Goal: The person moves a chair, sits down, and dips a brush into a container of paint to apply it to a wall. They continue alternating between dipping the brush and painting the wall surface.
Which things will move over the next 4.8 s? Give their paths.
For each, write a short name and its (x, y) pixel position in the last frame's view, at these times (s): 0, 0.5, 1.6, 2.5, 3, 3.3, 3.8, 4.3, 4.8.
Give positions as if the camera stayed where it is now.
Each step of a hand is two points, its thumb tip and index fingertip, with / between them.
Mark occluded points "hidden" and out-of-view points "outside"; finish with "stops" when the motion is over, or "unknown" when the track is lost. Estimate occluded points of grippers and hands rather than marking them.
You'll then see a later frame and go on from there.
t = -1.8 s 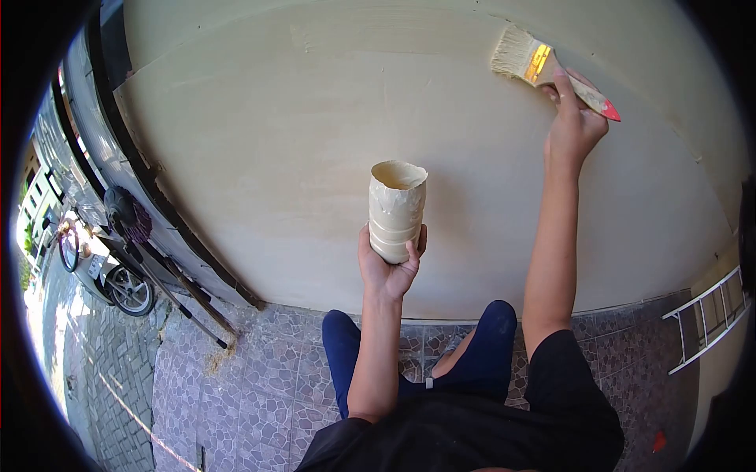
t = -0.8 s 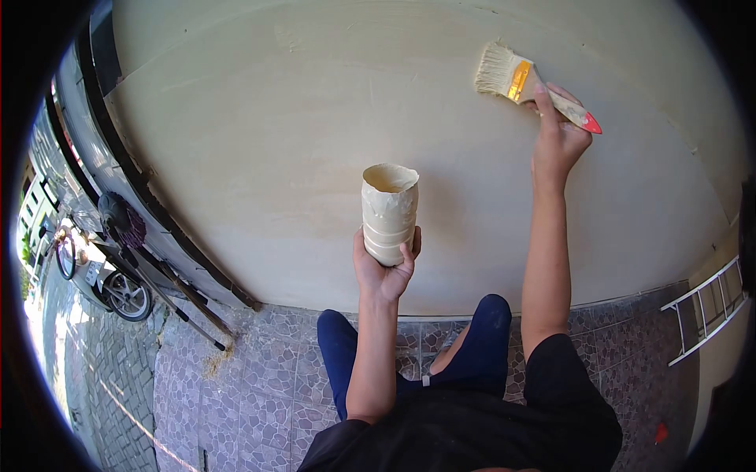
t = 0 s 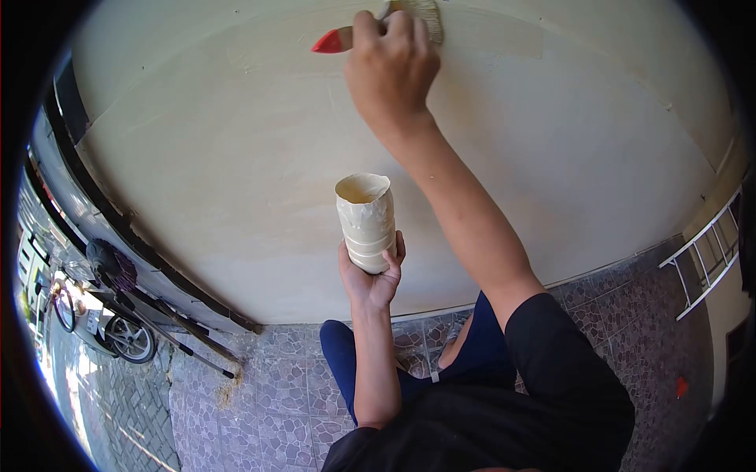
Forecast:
paintbrush with red-tipped handle: (385, 26) (207, 87) (609, 99) (281, 50) (292, 43) (512, 46) (555, 83) (301, 85) (272, 101)
cut plastic bottle paint container: (366, 222) (336, 251) (404, 216) (374, 238) (362, 235) (367, 233) (385, 229) (345, 243) (327, 252)
left hand: (350, 237)/(375, 220) (322, 251)/(344, 233) (387, 230)/(413, 215) (358, 243)/(383, 226) (346, 252)/(371, 234) (350, 248)/(376, 231) (367, 243)/(394, 227) (332, 256)/(354, 237) (314, 269)/(333, 248)
right hand: (373, 38)/(367, 36) (196, 118)/(191, 108) (616, 96)/(617, 97) (267, 76)/(267, 68) (289, 40)/(296, 44) (517, 43)/(521, 42) (553, 86)/(552, 86) (296, 109)/(287, 105) (276, 103)/(279, 101)

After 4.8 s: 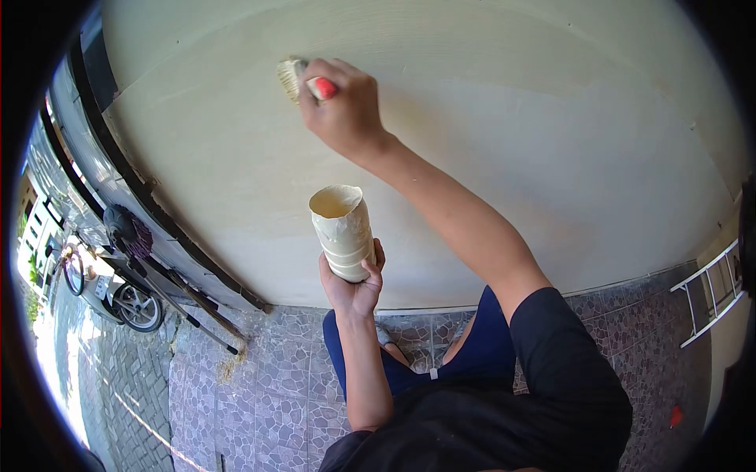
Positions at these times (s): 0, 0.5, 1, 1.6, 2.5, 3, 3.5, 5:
paintbrush with red-tipped handle: (304, 80) (584, 117) (537, 68) (301, 90) (452, 66) (460, 131) (472, 204) (493, 205)
cut plastic bottle paint container: (344, 232) (389, 220) (415, 222) (370, 229) (387, 226) (405, 219) (399, 228) (427, 233)
left hand: (329, 248)/(350, 229) (370, 233)/(397, 220) (396, 233)/(423, 222) (352, 242)/(378, 225) (365, 241)/(393, 223) (383, 230)/(410, 215) (383, 236)/(410, 222) (412, 242)/(438, 231)
right hand: (307, 83)/(310, 81) (586, 117)/(589, 119) (529, 76)/(531, 78) (304, 110)/(305, 104) (462, 56)/(468, 57) (478, 129)/(478, 122) (474, 179)/(478, 171) (505, 199)/(509, 194)

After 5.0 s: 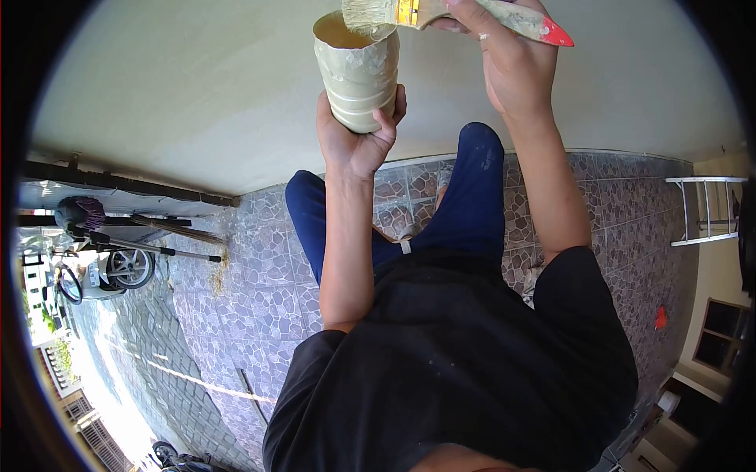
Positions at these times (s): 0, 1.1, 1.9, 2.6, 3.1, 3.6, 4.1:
paintbrush with red-tipped handle: (439, 12) outside outside (287, 16) (508, 10) outside (250, 41)
cut plastic bottle paint container: (358, 71) (353, 66) (240, 109) (204, 148) (259, 105) (271, 94) (211, 135)
left hand: (338, 87)/(373, 65) (329, 79)/(360, 59) (231, 128)/(258, 99) (199, 166)/(216, 132) (248, 121)/(274, 93) (259, 109)/(287, 83) (205, 154)/(230, 120)
right hand: (458, 1)/outside outside (324, 17)/(315, 6) (294, 25)/(294, 18) (513, 20)/(517, 16) outside (254, 74)/(242, 60)

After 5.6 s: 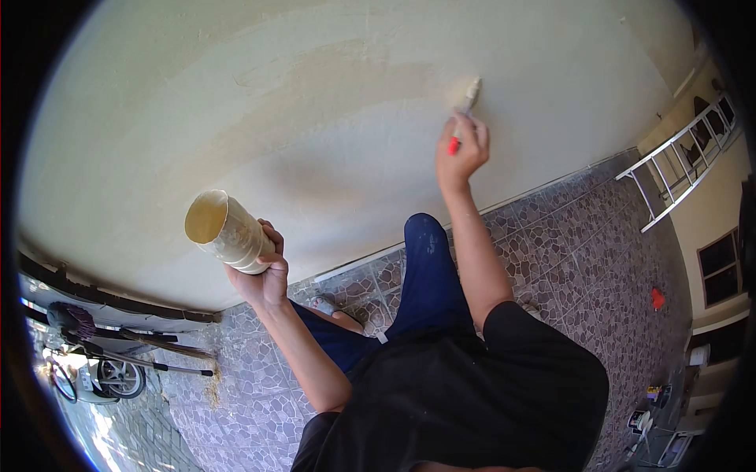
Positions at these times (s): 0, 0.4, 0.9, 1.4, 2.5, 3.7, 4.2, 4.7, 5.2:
paintbrush with red-tipped handle: (464, 110) (383, 123) (263, 188) (291, 167) (293, 201) (322, 286) (306, 272) (280, 249) (270, 239)
cut plastic bottle paint container: (229, 231) (223, 238) (209, 255) (202, 268) (197, 294) (220, 313) stops
left hand: (224, 248)/(248, 221) (221, 253)/(242, 226) (207, 272)/(224, 239) (201, 285)/(217, 253) (198, 310)/(207, 278) (214, 328)/(220, 300) stops
right hand: (455, 121)/(457, 111) (368, 136)/(367, 128) (264, 213)/(259, 202) (297, 182)/(294, 176) (302, 210)/(297, 208) (321, 291)/(318, 287) (307, 276)/(305, 276) (286, 251)/(283, 254) (287, 246)/(279, 249)

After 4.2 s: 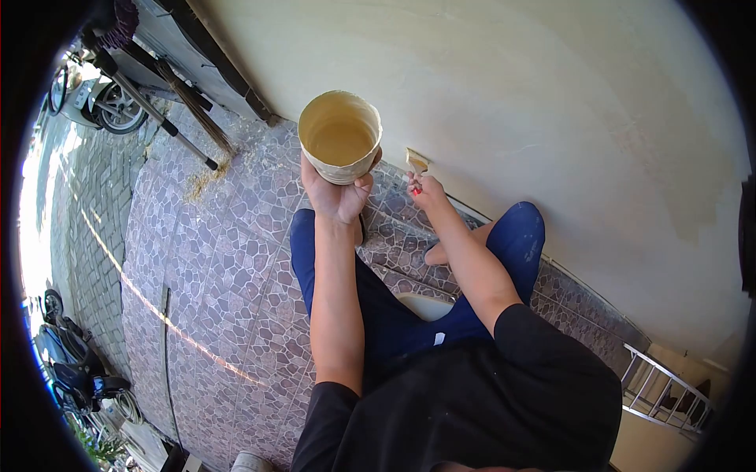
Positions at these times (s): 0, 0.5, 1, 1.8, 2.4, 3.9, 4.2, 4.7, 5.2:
paintbrush with red-tipped handle: (417, 170) (453, 142) (504, 147) (560, 144) (592, 168) (611, 209) (609, 212) (615, 209) (616, 243)
cut plastic bottle paint container: (340, 137) (335, 132) (330, 135) (368, 131) (394, 133) (484, 162) (485, 165) (490, 168) (480, 162)
left hand: (308, 145)/(351, 122) (311, 141)/(353, 118) (307, 144)/(350, 122) (348, 132)/(393, 119) (377, 130)/(419, 120) (473, 144)/(508, 155) (474, 146)/(509, 158) (480, 149)/(514, 161) (468, 145)/(504, 156)
right hand: (414, 173)/(412, 171) (458, 152)/(449, 149) (513, 174)/(500, 165) (564, 164)/(570, 155) (597, 190)/(589, 191) (602, 217)/(609, 222) (597, 222)/(608, 227) (606, 220)/(612, 226) (620, 257)/(612, 247)

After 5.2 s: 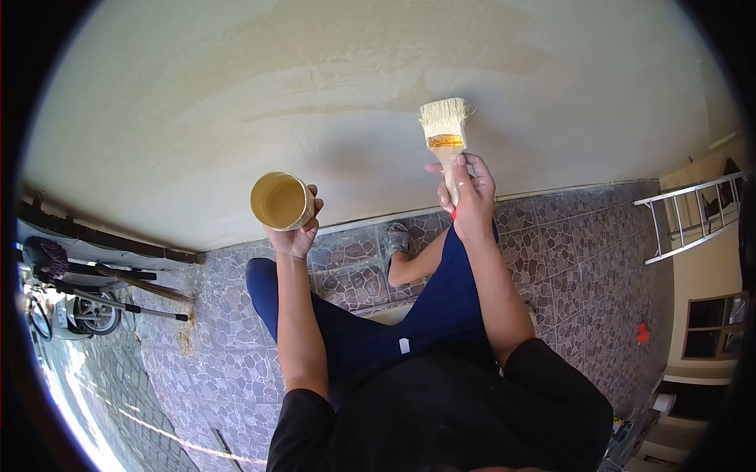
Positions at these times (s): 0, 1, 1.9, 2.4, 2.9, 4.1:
paintbrush with red-tipped handle: (446, 150) (412, 170) (410, 174) (409, 174) (400, 176) (400, 171)
cut plastic bottle paint container: (282, 201) (275, 208) (282, 210) (281, 211) (280, 211) (302, 207)
left hand: (267, 197)/(294, 181) (260, 204)/(285, 187) (265, 205)/(291, 188) (265, 205)/(292, 188) (263, 204)/(291, 187) (282, 201)/(308, 182)
right hand: (459, 158)/(448, 156) (410, 189)/(424, 164) (411, 196)/(417, 171) (411, 195)/(416, 172) (411, 187)/(408, 171) (399, 194)/(418, 167)

